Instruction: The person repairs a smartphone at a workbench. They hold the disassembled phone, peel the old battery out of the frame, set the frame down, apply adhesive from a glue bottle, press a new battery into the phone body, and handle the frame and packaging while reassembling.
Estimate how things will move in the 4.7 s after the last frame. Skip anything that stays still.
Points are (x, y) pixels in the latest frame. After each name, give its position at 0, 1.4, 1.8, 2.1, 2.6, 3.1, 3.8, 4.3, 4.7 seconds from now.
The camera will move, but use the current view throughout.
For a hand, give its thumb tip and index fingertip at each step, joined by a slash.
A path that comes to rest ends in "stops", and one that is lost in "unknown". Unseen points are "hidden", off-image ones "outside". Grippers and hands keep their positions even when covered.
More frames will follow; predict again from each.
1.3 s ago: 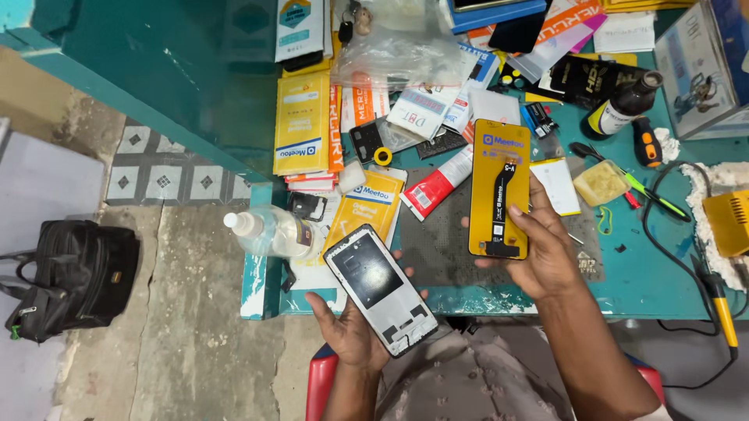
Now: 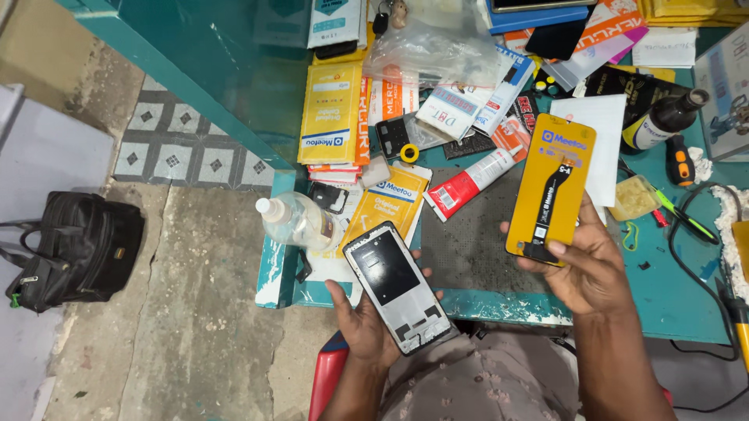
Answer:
smartphone frame: (396, 288) (434, 221) (438, 205) (447, 196) (440, 190) (443, 189) (430, 191) (444, 194) (445, 197)
replacement screen with yellow backing: (550, 189) (666, 157) (744, 130) (714, 182) (693, 205) (693, 220) (716, 192) (716, 229) (708, 243)
left hand: (324, 285)/(395, 244) (392, 227)/(440, 186) (400, 221)/(435, 160) (404, 214)/(452, 154) (386, 213)/(444, 152) (386, 216)/(448, 155) (373, 216)/(430, 154) (384, 225)/(452, 160) (397, 240)/(453, 166)
right hand: (552, 244)/(562, 174) (653, 214)/(661, 155) (681, 212)/outside (679, 245)/(722, 177) (658, 272)/(701, 191) (721, 301)/(686, 198) outside/(690, 182) outside/(706, 191) (699, 327)/(705, 220)

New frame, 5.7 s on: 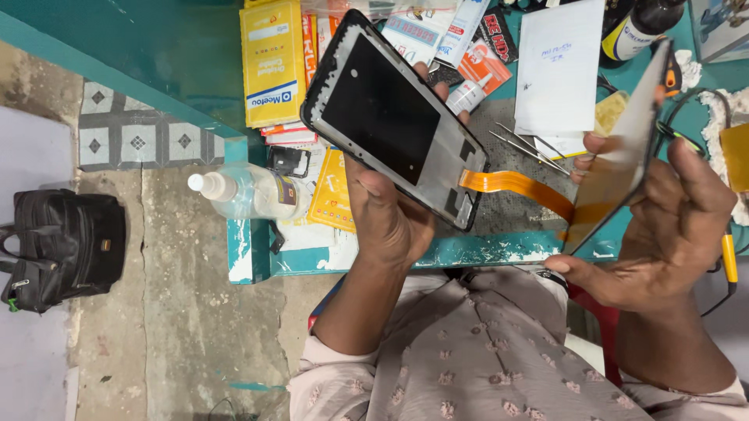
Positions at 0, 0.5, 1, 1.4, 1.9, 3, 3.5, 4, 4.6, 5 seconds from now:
smartphone frame: (396, 123) (428, 123) (443, 125) (430, 133) (429, 138) (420, 144) (427, 138) (434, 137) (418, 156) (423, 159)
replacement screen with yellow backing: (617, 150) (555, 140) (522, 108) (483, 105) (473, 114) (460, 123) (438, 125) (442, 130) (418, 156) (423, 159)
left hand: (369, 186)/(388, 81) (435, 177)/(376, 80) (466, 157)/(398, 88) (433, 154)/(390, 94) (425, 155)/(396, 101) (426, 161)/(379, 114) (449, 159)/(398, 95) (431, 163)/(421, 102) (340, 134)/(427, 112) (344, 135)/(434, 118)
right hand: (546, 258)/(673, 162) (544, 245)/(653, 104) (526, 204)/(588, 53) (503, 220)/(561, 59) (495, 225)/(546, 61) (484, 231)/(521, 72) (482, 230)/(481, 121) (470, 247)/(466, 150) (473, 237)/(491, 207) (481, 243)/(502, 215)

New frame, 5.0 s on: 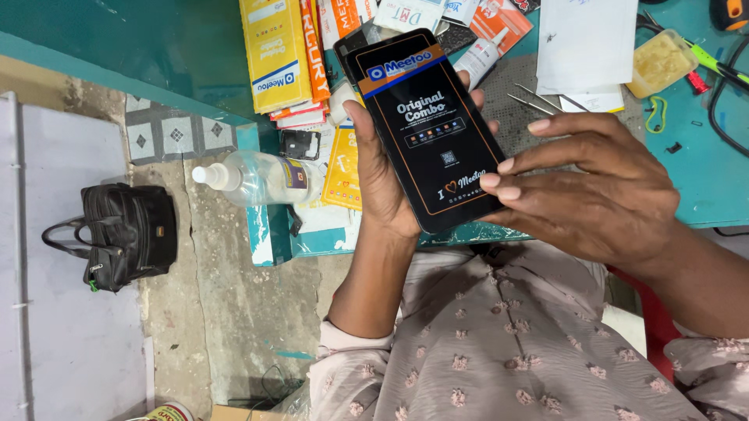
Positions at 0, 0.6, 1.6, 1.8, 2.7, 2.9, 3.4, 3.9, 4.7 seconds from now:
smartphone frame: (428, 131) (420, 117) (474, 144) (473, 143) (452, 135) (453, 135) (451, 132) (458, 134) (457, 127)
replacement screen with yellow backing: (428, 131) (420, 115) (474, 144) (473, 143) (452, 133) (453, 133) (451, 130) stops
left hand: (344, 112)/(439, 85) (408, 111)/(428, 65) (465, 134)/(445, 89) (463, 132)/(451, 99) (434, 109)/(424, 74) (437, 109)/(426, 90) (449, 139)/(422, 84) (458, 142)/(437, 85) (460, 142)/(424, 80)
right hand: (489, 219)/(507, 188) (504, 213)/(484, 205) (516, 219)/(511, 211) (517, 219)/(512, 211) (513, 211)/(507, 208) (513, 210)/(506, 205) (542, 211)/(509, 210) (549, 207)/(509, 214) (542, 212)/(515, 203)

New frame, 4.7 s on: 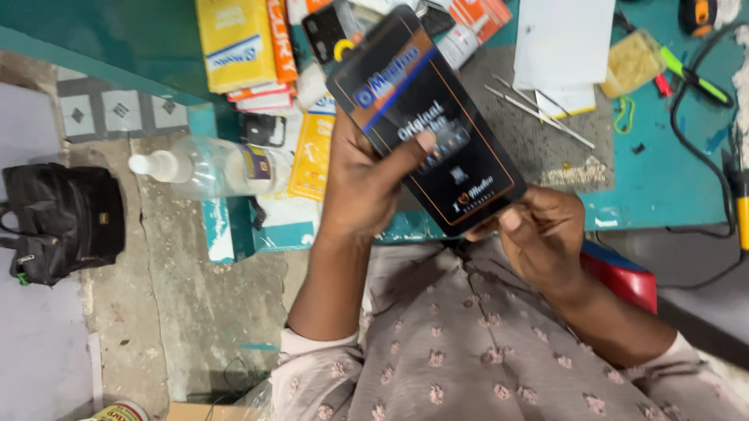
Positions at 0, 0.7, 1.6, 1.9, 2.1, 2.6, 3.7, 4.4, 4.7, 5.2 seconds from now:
smartphone frame: (428, 122) (442, 142) (469, 137) (526, 88) (548, 54) (597, 37) (467, 159) (459, 162) stops
replacement screen with yellow backing: (428, 122) (443, 142) (470, 137) (526, 88) (548, 54) (597, 37) hidden hidden hidden hidden
yellow Meetoo packet: (312, 152) (312, 152) (312, 152) (312, 152) (333, 129) (335, 136) (451, 153) stops
left hand: (433, 139)/(395, 70) (438, 145)/(411, 80) (457, 156)/(425, 97) (391, 143)/(318, 90) (367, 171)/(302, 123) (360, 172)/(289, 115) (414, 216)/(392, 135) (419, 206)/(404, 134) (360, 131)/(343, 87) (273, 27)/outside
right hand: (512, 211)/(485, 200) (500, 208)/(485, 192) (514, 199)/(517, 187) (555, 156)/(579, 140) (579, 139)/(588, 130) (613, 120)/(616, 115) (536, 159)/(518, 147) (486, 193)/(492, 124) (451, 161)/(463, 105) (251, 27)/outside

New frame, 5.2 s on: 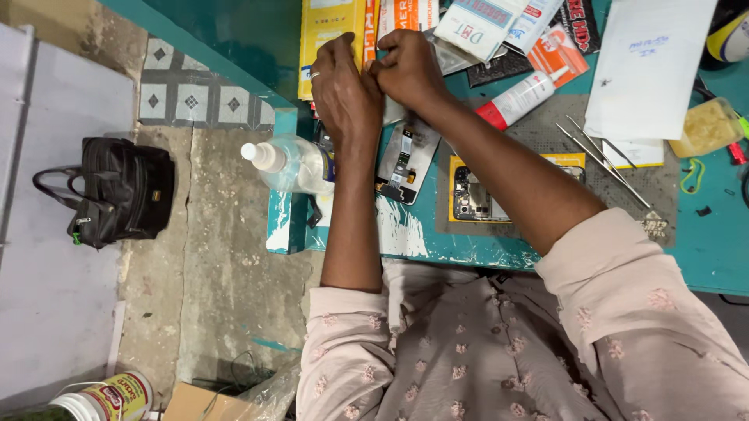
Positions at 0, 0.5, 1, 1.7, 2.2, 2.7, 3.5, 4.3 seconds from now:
smartphone frame: (515, 194) (515, 194) (515, 194) (581, 175) (546, 208) (525, 209) (523, 194) (523, 194)
yellow Meetoo packet: (513, 188) (513, 188) (513, 188) (576, 174) (542, 206) (522, 209) (522, 192) (522, 192)
orange and white Mercury packet: (406, 19) (403, 54) (409, 157) (435, 218) (502, 221) stops
left hand: (369, 51)/(346, 11) (354, 63)/(349, 31) (408, 187)/(376, 159) (411, 218)/(397, 150) (457, 246)/(423, 154) (462, 245)/(445, 183) (470, 238)/(454, 163) (482, 230)/(460, 167)
right hand: (352, 50)/(360, 22) (410, 38)/(412, 29) (520, 222)/(521, 147) (586, 232)/(625, 141) (569, 255)/(570, 170) (539, 253)/(535, 172) (577, 257)/(626, 205) (504, 200)/(515, 172)

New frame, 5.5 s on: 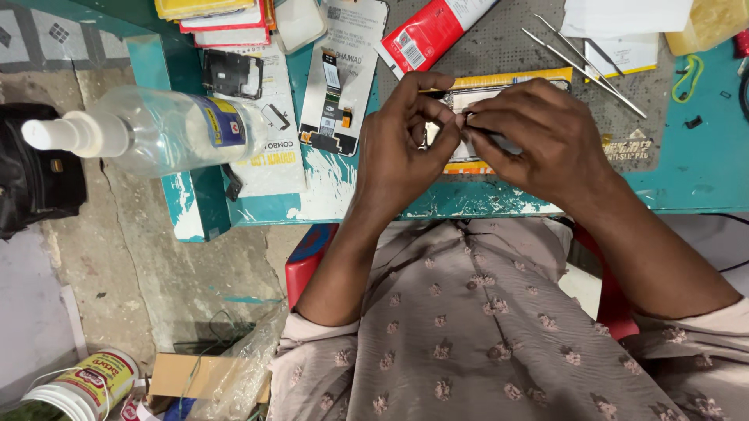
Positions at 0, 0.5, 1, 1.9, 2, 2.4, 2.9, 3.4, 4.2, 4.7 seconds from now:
left hand: (457, 126)/(443, 90) (451, 174)/(406, 88) (448, 169)/(398, 89) stops
right hand: (472, 134)/(477, 120) (487, 140)/(467, 122) (482, 137)/(451, 117) (474, 127)/(450, 110) (475, 127)/(447, 110) (477, 129)/(451, 108) (466, 132)/(452, 111) (454, 119)/(457, 112) (459, 138)/(448, 113) (487, 114)/(468, 112)

